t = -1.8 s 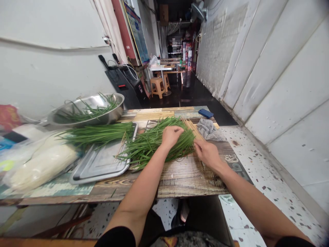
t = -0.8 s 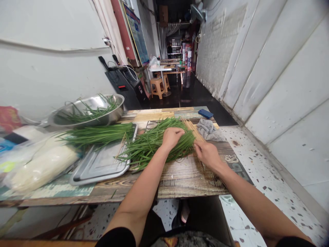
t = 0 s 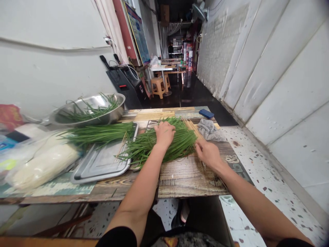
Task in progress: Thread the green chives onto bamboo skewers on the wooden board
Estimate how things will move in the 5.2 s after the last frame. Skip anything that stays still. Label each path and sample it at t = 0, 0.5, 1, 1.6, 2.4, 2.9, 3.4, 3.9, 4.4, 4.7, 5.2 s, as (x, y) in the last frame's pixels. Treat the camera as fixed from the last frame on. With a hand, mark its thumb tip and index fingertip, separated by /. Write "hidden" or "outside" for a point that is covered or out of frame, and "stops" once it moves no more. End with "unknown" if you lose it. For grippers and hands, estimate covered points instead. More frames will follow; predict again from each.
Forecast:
left hand: (175, 131)/(175, 131) (171, 131)/(171, 126) (174, 131)/(173, 132) (178, 131)/(181, 129) (182, 131)/(184, 130) (181, 131)/(184, 130) (182, 131)/(185, 130) (175, 129)/(175, 130) (168, 135)/(171, 133) (169, 134)/(170, 134) (182, 130)/(183, 131)

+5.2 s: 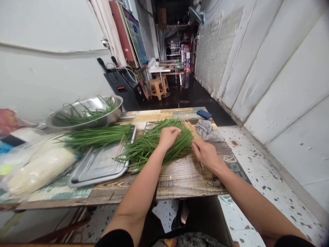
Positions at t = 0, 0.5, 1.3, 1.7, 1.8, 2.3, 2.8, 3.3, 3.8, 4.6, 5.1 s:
left hand: (180, 131)/(181, 131) (182, 131)/(182, 131) (182, 131)/(182, 130) (182, 131)/(183, 131) (182, 132)/(185, 131) (174, 134)/(174, 135) (178, 130)/(180, 132) (182, 130)/(184, 130) (182, 131)/(184, 130) (179, 131)/(183, 131) (176, 133)/(175, 134)
right hand: (194, 145)/(192, 144) (194, 144)/(192, 144) (194, 145)/(191, 145) (194, 145)/(192, 145) (195, 145)/(192, 144) (195, 145)/(194, 146) (195, 144)/(193, 145) (195, 145)/(192, 145) (194, 144)/(192, 145) (195, 145)/(194, 146) (196, 147)/(197, 150)

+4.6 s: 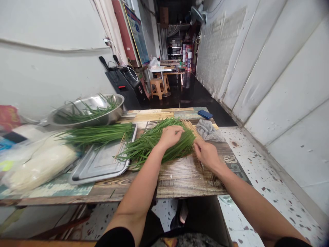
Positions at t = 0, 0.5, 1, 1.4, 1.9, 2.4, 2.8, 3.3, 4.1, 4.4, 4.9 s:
left hand: (180, 131)/(184, 131) (176, 132)/(175, 133) (178, 131)/(178, 134) (181, 131)/(182, 131) (183, 131)/(184, 131) (184, 132)/(185, 132) (184, 133)/(186, 133) (186, 129)/(185, 128) (178, 127)/(178, 129) (177, 131)/(176, 131) (176, 130)/(176, 131)

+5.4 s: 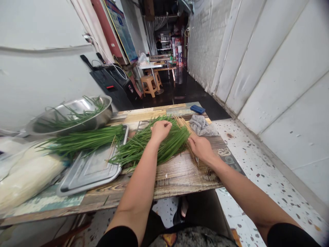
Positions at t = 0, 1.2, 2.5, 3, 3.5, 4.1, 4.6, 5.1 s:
left hand: (171, 125)/(172, 127) (175, 126)/(177, 128) (176, 126)/(177, 126) (175, 127)/(175, 133) (175, 126)/(174, 133) (171, 127)/(174, 128) (170, 128)/(171, 129) (175, 127)/(177, 128)

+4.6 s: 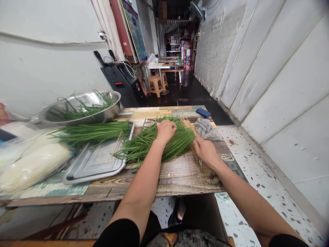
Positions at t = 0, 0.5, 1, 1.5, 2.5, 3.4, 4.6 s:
left hand: (175, 128)/(176, 130) (180, 127)/(182, 129) (180, 128)/(183, 126) (180, 127)/(183, 126) (173, 127)/(173, 128) (178, 127)/(180, 128) (181, 130)/(184, 129)

